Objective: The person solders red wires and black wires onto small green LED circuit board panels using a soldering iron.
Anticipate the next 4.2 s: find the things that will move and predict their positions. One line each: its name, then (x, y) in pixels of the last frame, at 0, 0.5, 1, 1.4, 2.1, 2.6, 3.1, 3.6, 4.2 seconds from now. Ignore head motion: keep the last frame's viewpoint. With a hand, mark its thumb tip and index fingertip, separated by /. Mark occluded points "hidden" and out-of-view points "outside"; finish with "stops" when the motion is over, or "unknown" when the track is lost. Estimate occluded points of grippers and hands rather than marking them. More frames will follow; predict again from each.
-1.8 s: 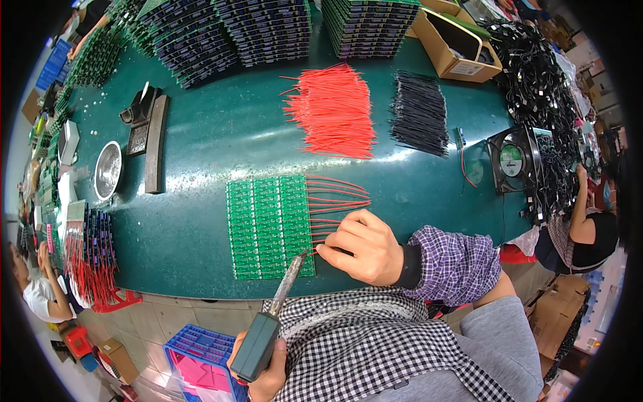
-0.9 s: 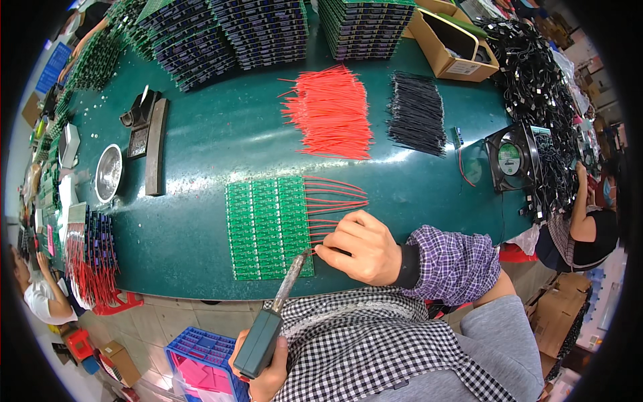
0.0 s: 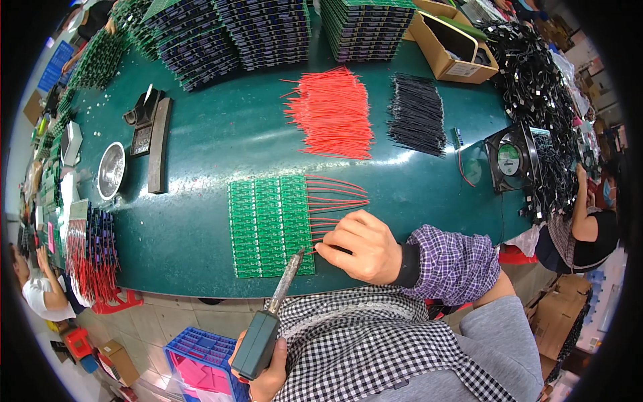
left hand: (275, 341)/(255, 332) (281, 338)/(263, 330) (287, 337)/(271, 328) (283, 340)/(266, 331) (277, 342)/(259, 335) (279, 346)/(262, 338) (279, 344)/(261, 338) (280, 348)/(260, 340) (276, 339)/(261, 323)

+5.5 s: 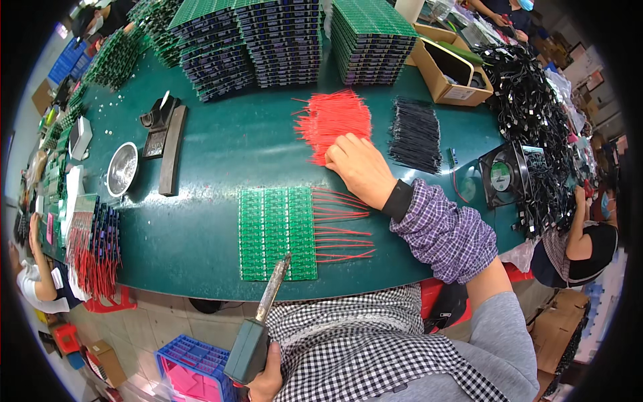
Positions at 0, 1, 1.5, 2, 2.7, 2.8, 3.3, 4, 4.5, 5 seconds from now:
soldering iron: (256, 326) (254, 331) (271, 335) (275, 331) (272, 334) (271, 334) (269, 334) (276, 330) stops
red wire: (323, 161) (325, 261) (325, 271) (325, 272) (325, 271) (325, 271) (324, 270) (327, 270) (321, 268) (322, 268)
left hand: (266, 343)/(245, 333) (267, 352)/(245, 341) (277, 356)/(259, 344) (284, 354)/(268, 344) (274, 355)/(260, 348) (274, 355)/(258, 347) (282, 355)/(265, 344) (286, 351)/(271, 343) (289, 349)/(275, 343) (283, 355)/(275, 346)
right hand: (330, 168)/(332, 159) (337, 267)/(335, 263) (334, 274)/(335, 270) (333, 274)/(336, 271) (333, 274)/(335, 271) (333, 274)/(335, 271) (334, 274)/(334, 272) (328, 275)/(328, 268) (326, 270)/(330, 266) (327, 269)/(328, 265)

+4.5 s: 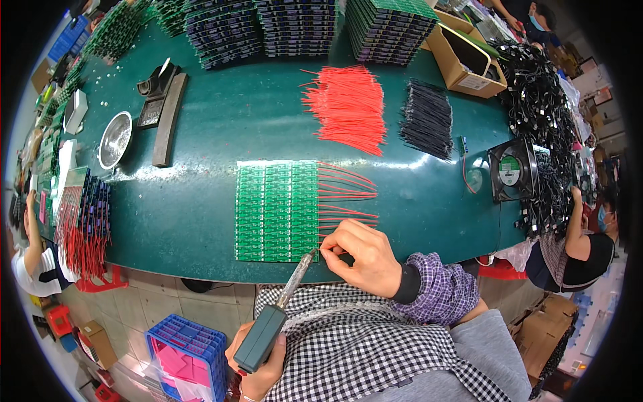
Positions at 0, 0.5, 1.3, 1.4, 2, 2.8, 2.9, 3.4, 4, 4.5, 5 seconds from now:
soldering iron: (274, 313) (271, 315) (266, 316) (266, 316) (264, 319) (273, 316) (273, 316) (265, 321) (249, 308) (228, 284) (244, 217)
red wire: (320, 250) (320, 250) (332, 250) (333, 251) (322, 256) (321, 257) (321, 257) (321, 257) (323, 258) (349, 260) (349, 260)
left hand: (284, 335)/(269, 329) (277, 341)/(268, 331) (279, 339)/(264, 328) (278, 339)/(262, 328) (277, 341)/(260, 330) (279, 343)/(270, 334) (279, 343)/(270, 334) (274, 343)/(264, 337) (271, 312)/(252, 298) (249, 306)/(226, 290) (269, 247)/(246, 226)
right hand: (327, 252)/(331, 249) (328, 251)/(330, 247) (329, 252)/(332, 248) (331, 253)/(332, 247) (329, 259)/(330, 252) (329, 259)/(334, 257) (329, 259)/(334, 256) (329, 258)/(331, 256) (331, 260)/(336, 256) (421, 141)/(423, 134) (409, 136)/(411, 136)

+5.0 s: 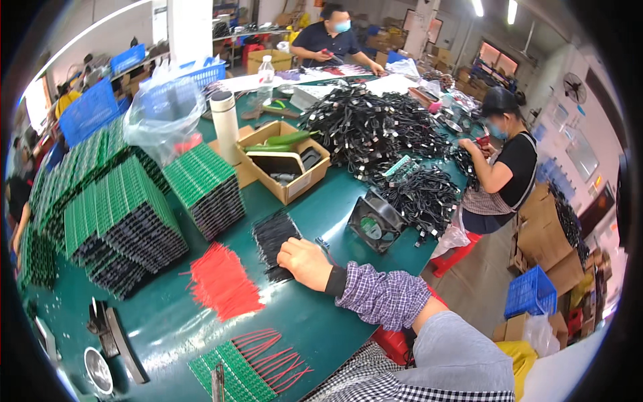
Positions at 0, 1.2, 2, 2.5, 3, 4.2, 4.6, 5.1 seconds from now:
soldering iron: (218, 387) outside outside (246, 399) (246, 400) outside stops
small bunch of black wires: (278, 263) (272, 301) (240, 337) (242, 337) hidden hidden (241, 340) (243, 341)
left hand: (247, 397)/(225, 391) outside outside outside outside outside stops
right hand: (284, 264)/(284, 263) (294, 307)/(292, 302) (260, 342)/(243, 337) (260, 343)/(244, 338) unknown

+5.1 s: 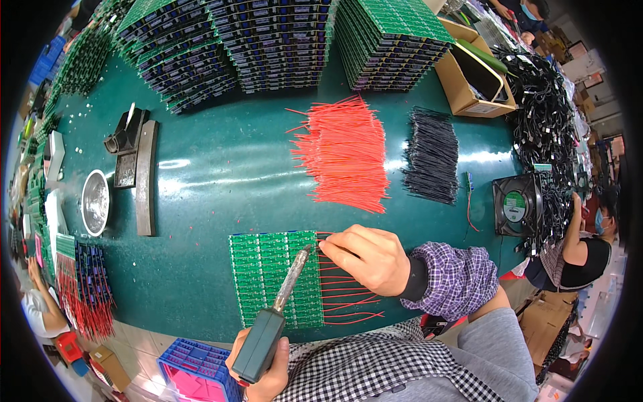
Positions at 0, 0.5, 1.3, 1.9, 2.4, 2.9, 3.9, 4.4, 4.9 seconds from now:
soldering iron: (271, 317) (271, 317) (274, 315) (271, 318) (275, 315) (269, 318) (275, 314) (182, 300) (91, 242)
left hand: (286, 340)/(269, 327) (286, 340)/(270, 326) (288, 339)/(273, 325) (285, 341)/(267, 324) (289, 340)/(272, 323) (278, 341)/(261, 331) (282, 341)/(267, 330) (207, 329)/(182, 322) (114, 286)/(109, 283)

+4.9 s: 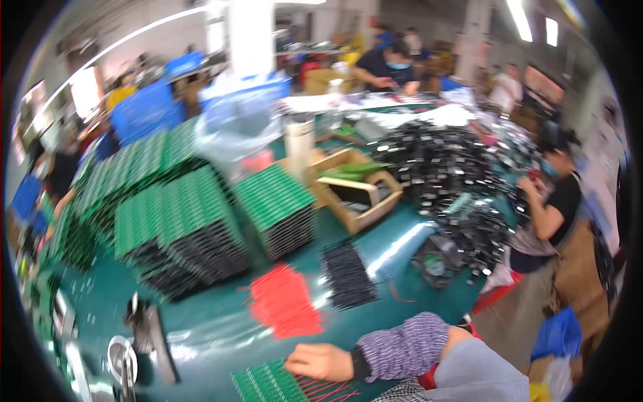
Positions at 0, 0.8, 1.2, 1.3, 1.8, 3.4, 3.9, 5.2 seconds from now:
soldering iron: (126, 384) (233, 370) (242, 392) (244, 394) outside outside stops

